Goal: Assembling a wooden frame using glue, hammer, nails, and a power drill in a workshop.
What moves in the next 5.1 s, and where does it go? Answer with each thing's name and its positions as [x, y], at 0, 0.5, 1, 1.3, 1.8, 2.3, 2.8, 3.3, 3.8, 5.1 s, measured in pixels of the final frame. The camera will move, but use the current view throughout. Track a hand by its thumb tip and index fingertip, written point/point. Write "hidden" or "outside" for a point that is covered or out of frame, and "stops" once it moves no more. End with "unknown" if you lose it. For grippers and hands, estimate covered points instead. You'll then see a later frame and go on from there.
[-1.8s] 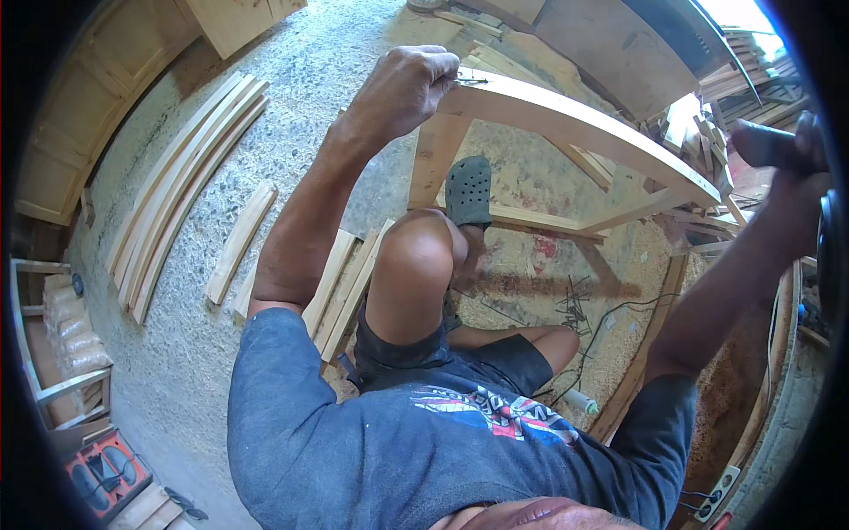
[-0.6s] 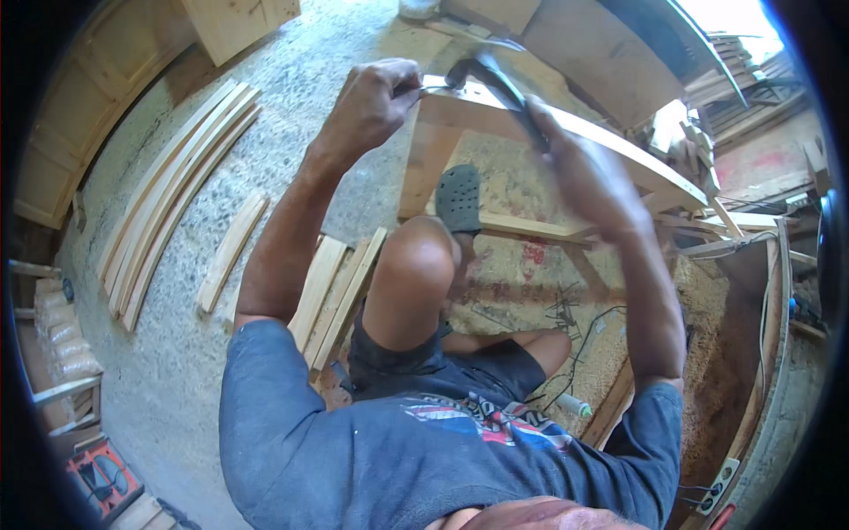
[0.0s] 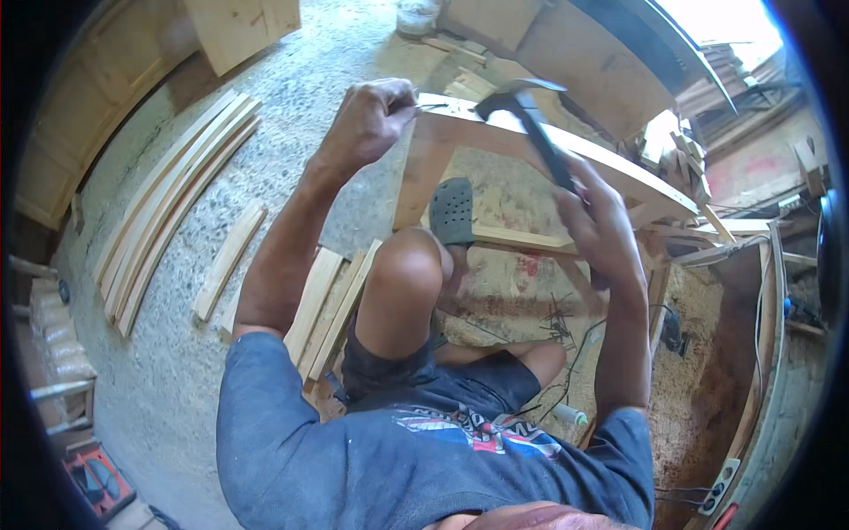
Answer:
claw hammer with red grip: [541, 139] [488, 332] [472, 347] stops
assembled wooden frame: [531, 166] [544, 175] [692, 257] [683, 251] [622, 235] [558, 193] [574, 193] [617, 342] outside outside
small bunch of nails: [431, 106] hidden hidden hidden hidden hidden hidden hidden hidden [637, 218]
left hand: [418, 105]/[410, 106] [384, 83]/[397, 87] [686, 70]/[672, 54] [684, 90]/[688, 79] [605, 90]/[574, 62] [538, 23]/[510, 2] [507, 104]/[483, 76] [670, 167]/[678, 126] [675, 481]/[714, 482] [633, 237]/[642, 222]
right hand: [559, 194]/[561, 154] [474, 333]/[480, 330] [701, 231]/[735, 235] [725, 247]/[758, 247] unknown

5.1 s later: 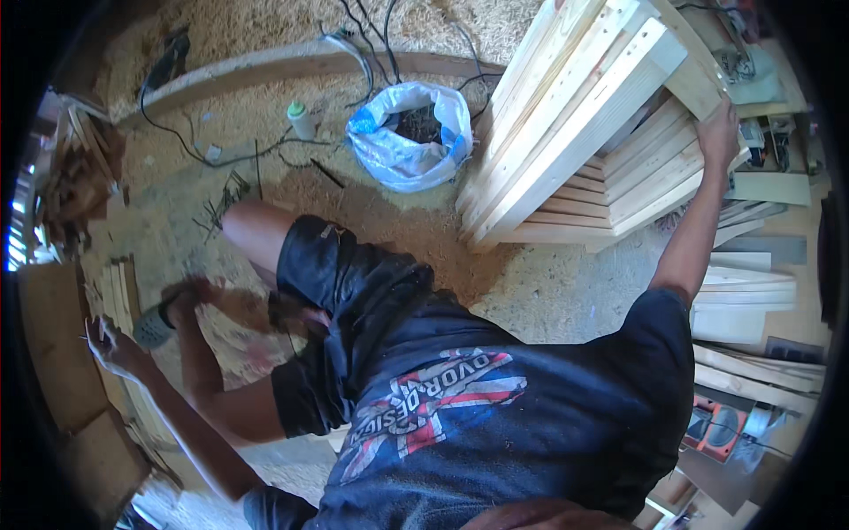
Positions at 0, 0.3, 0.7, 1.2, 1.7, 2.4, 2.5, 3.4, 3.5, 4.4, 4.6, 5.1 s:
assembled wooden frame: [617, 152] [610, 131] [604, 154] [597, 140] [600, 104] stops
small bunch of nails: [96, 331] [105, 372] hidden hidden hidden [255, 429] [257, 426] [277, 402] [269, 401] hidden hidden hidden
long curved wooden rail with dark streak: [146, 364] [146, 364] [146, 364] [146, 364] [146, 364] [146, 364] [146, 364] [160, 390] [167, 387] [218, 377] [223, 361] [211, 340]
long curved wooden rail: [134, 367] [134, 367] [134, 367] [134, 367] [134, 367] [134, 367] [134, 367] [152, 387] [159, 384] [215, 373] [223, 352] [217, 328]
left hand: [105, 317]/[92, 316] [108, 360]/[100, 361] [148, 436]/[142, 438] [159, 465]/[156, 464] [197, 423]/[195, 411] [256, 426]/[255, 422] [266, 423]/[267, 419] [273, 397]/[270, 391] [269, 398]/[265, 393] [271, 421]/[273, 428] [270, 418]/[274, 425] [271, 402]/[278, 408]
right hand: [699, 108]/[720, 82] [687, 92]/[709, 73] [663, 61]/[678, 20] [667, 46]/[674, 13] [257, 203]/[212, 180] [244, 223]/[246, 216] [232, 224]/[233, 215] [156, 347]/[142, 353] [165, 348]/[151, 352] [186, 275]/[161, 275] [171, 228]/[168, 206] [166, 208]/[160, 191]

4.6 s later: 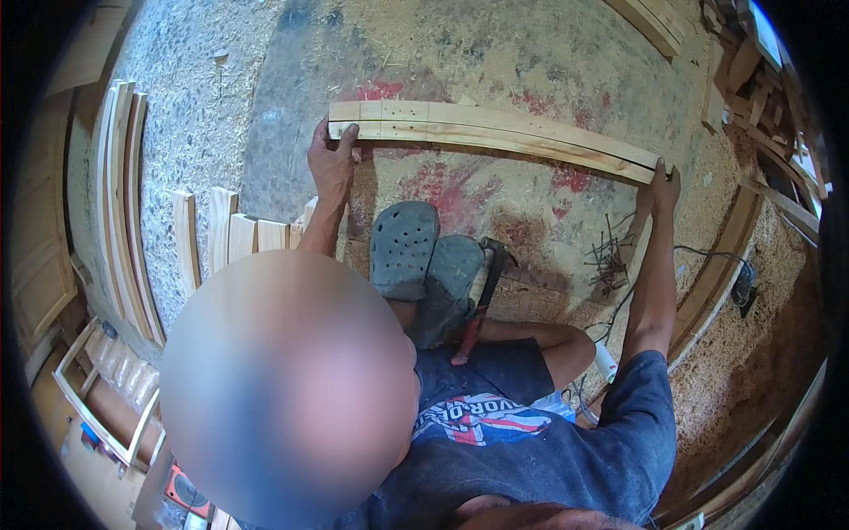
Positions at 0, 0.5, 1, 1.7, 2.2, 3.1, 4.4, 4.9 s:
long curved wooden rail with dark streak: [494, 138] [532, 162] [509, 160] [518, 119] [531, 162] [512, 181] [516, 179] [523, 159]
long curved wooden rail: [496, 119] [531, 142] [522, 150] [536, 116] [531, 132] [531, 132] [522, 140] [527, 131]
black pencil: hidden hidden hidden hidden hidden [421, 157] [463, 181] [470, 161]
left hand: [353, 126]/[338, 112] [381, 150]/[363, 139] [378, 144]/[368, 136] [359, 127]/[354, 116] [382, 138]/[376, 125] [385, 182]/[373, 162] [384, 177]/[377, 164] [394, 146]/[384, 136]
right hand: [658, 158]/[672, 165] [678, 182]/[692, 185] [603, 315]/[605, 317] [545, 306]/[549, 308] [645, 350]/[657, 338] [425, 165]/[432, 170] [471, 140]/[474, 134] [500, 117]/[508, 94]

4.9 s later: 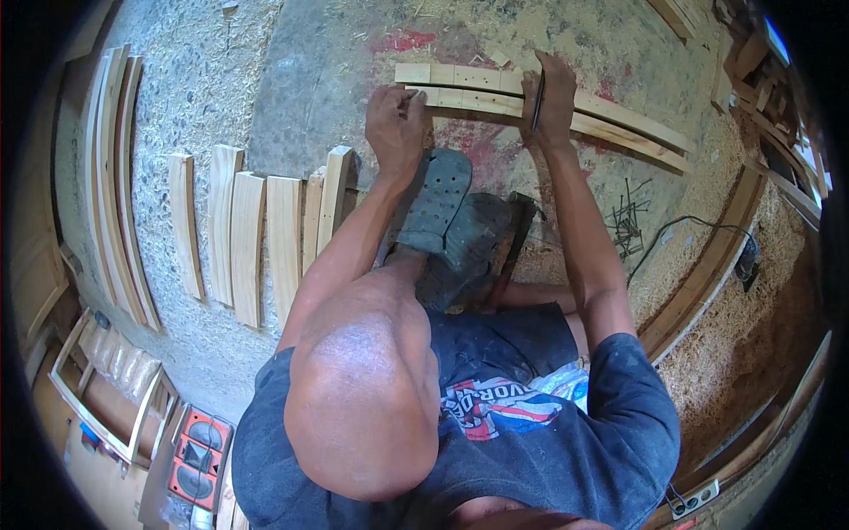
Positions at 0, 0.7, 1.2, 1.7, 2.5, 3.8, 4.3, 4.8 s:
long curved wooden rail with dark streak: [557, 117] [527, 89] stops
long curved wooden rail: [557, 91] [558, 83] [555, 80] [555, 80] [530, 67] stops
black pencil: [537, 102] [508, 60] [500, 62] [497, 60] [573, 109] hidden hidden hidden
short wooden plank: [284, 245] [284, 245] [284, 245] [284, 245] hidden [237, 337] [235, 408] [233, 431]
left hand: [422, 99]/[410, 89] [437, 64]/[434, 40] [440, 61]/[435, 38] [438, 62]/[434, 39] [270, 114]/[262, 106] [220, 228]/[231, 221] [269, 262]/[261, 267] [296, 276]/[281, 272]
right hand: [531, 76]/[541, 54] [472, 57]/[471, 48] [467, 56]/[465, 52] [468, 58]/[465, 52] [556, 102]/[557, 59] [506, 325]/[522, 326] [531, 369]/[540, 368] [589, 352]/[598, 349]

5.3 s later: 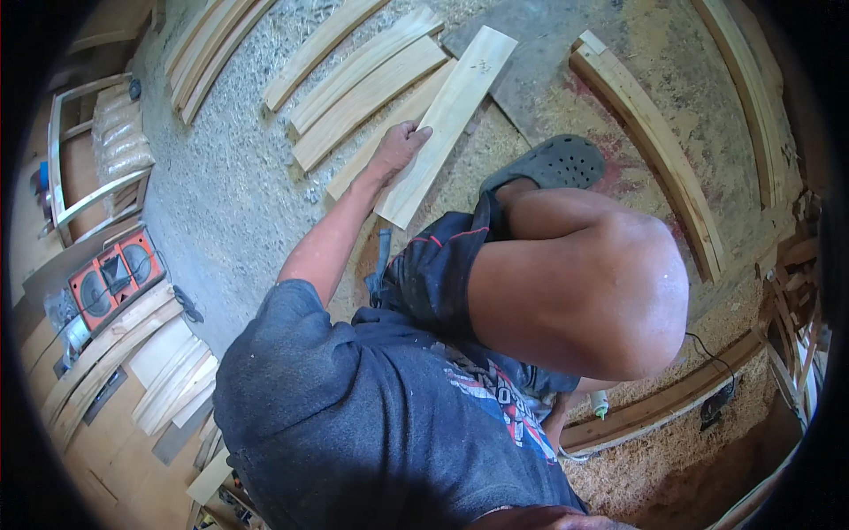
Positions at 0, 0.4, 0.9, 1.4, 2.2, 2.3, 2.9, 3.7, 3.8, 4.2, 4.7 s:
short wooden plank: [446, 126] [530, 9] [698, 121] [748, 215] [683, 190] [695, 187] [736, 263] [740, 267] [738, 270] [693, 167] [710, 172]
white glue bottle with green nozzle: [600, 403] [600, 403] [600, 403] [600, 403] [590, 385] [593, 383] [781, 439] [792, 409] [786, 410] [658, 374] [594, 378]
left hand: [429, 131]/[425, 134] [526, 53]/[526, 34] [680, 106]/[712, 107] [700, 190]/[749, 154] [645, 170]/[667, 154] [660, 157]/[680, 138] [714, 247]/[735, 239] [715, 251]/[737, 240] [714, 250]/[736, 242] [695, 111]/[703, 106] [725, 117]/[726, 107]
right hand: [595, 392]/[603, 394] [642, 384]/[656, 385] [702, 302]/[700, 271] [752, 250]/[776, 237] [580, 392]/[591, 395] [586, 389]/[594, 392] [766, 378]/[783, 362] [777, 331]/[787, 323] [772, 336]/[782, 330] [638, 366]/[651, 367] [592, 382]/[605, 379]

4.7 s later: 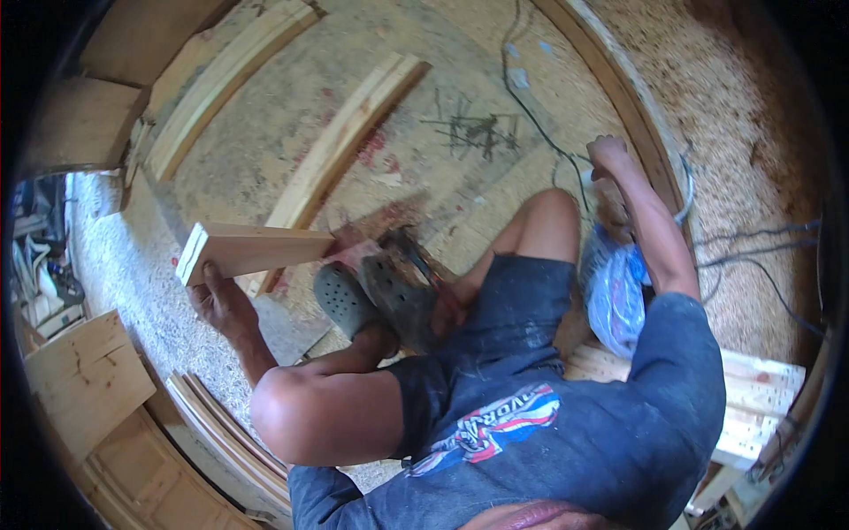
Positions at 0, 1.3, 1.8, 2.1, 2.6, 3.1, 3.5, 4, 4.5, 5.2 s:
long curved wooden rail: [321, 152] [89, 183] [212, 374] [197, 347] [213, 326] [207, 312] [204, 306] [204, 316] [209, 314] [212, 316]
short wooden plank: [249, 252] [362, 65] [334, 277] [287, 264] [348, 192] [334, 188] stops
left hand: [203, 267]/[199, 253] [130, 328]/[110, 347] [240, 415]/[184, 431] [246, 330]/[172, 273] [264, 222]/[220, 222] [260, 210]/[207, 212] [259, 213]/[209, 211] [271, 216]/[222, 222] [279, 214]/[229, 216] [288, 221]/[233, 226]
right hand: [597, 180]/[595, 155] outside [340, 252]/[246, 181] [325, 260]/[241, 206] [344, 171]/[319, 122] [319, 172]/[297, 131] [312, 171]/[289, 134] [317, 169]/[295, 136] [330, 152]/[318, 112] [341, 151]/[333, 129]

